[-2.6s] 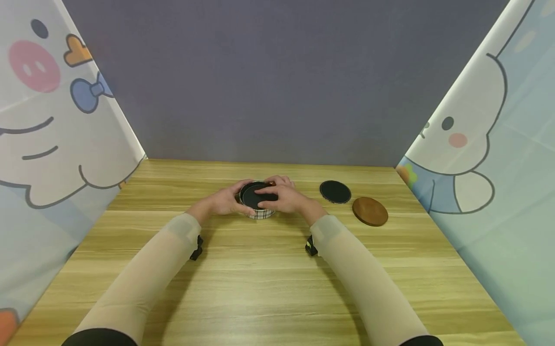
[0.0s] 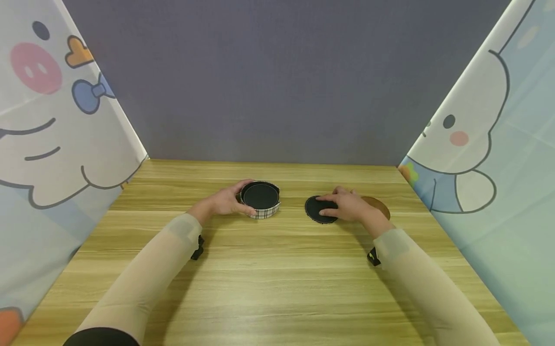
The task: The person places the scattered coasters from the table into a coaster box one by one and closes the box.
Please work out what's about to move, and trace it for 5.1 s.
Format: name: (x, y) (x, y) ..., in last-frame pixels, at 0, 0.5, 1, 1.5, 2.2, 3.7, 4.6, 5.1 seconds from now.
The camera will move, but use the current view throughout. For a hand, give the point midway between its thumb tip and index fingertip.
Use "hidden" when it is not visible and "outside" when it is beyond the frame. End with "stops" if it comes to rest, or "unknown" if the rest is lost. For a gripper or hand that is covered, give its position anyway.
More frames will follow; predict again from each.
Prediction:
round black coaster: (321, 210) (320, 211) (319, 211) (319, 211) (315, 207) (271, 196) (260, 194) (260, 195)
right hand: (320, 208) (318, 209) (315, 214) (317, 217) (312, 211) (266, 199) (254, 198) (255, 199)

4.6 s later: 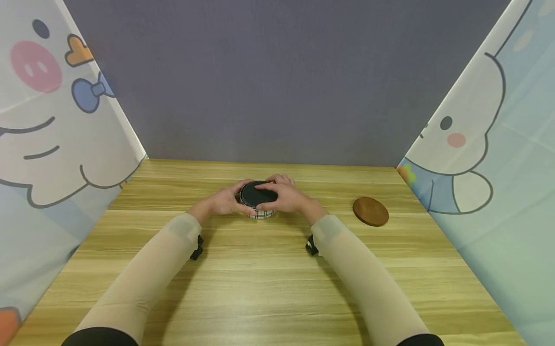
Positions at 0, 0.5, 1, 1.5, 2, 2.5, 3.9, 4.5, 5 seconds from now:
right hand: (254, 198) (254, 199) (255, 198) (264, 201) (292, 215) (326, 215) (367, 212) (365, 217) (362, 215)

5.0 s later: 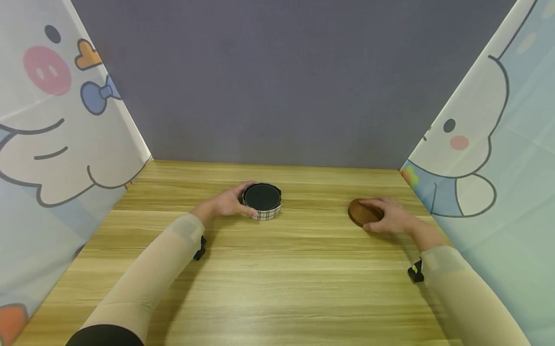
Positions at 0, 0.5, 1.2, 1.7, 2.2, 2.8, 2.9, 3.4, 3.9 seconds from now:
round brown wooden coaster: (366, 213) (355, 209) (333, 204) (315, 202) (297, 200) (277, 194) (273, 193) (262, 194) (261, 195)
right hand: (365, 217) (355, 212) (332, 207) (313, 206) (294, 202) (272, 196) (269, 196) (257, 198) (257, 199)

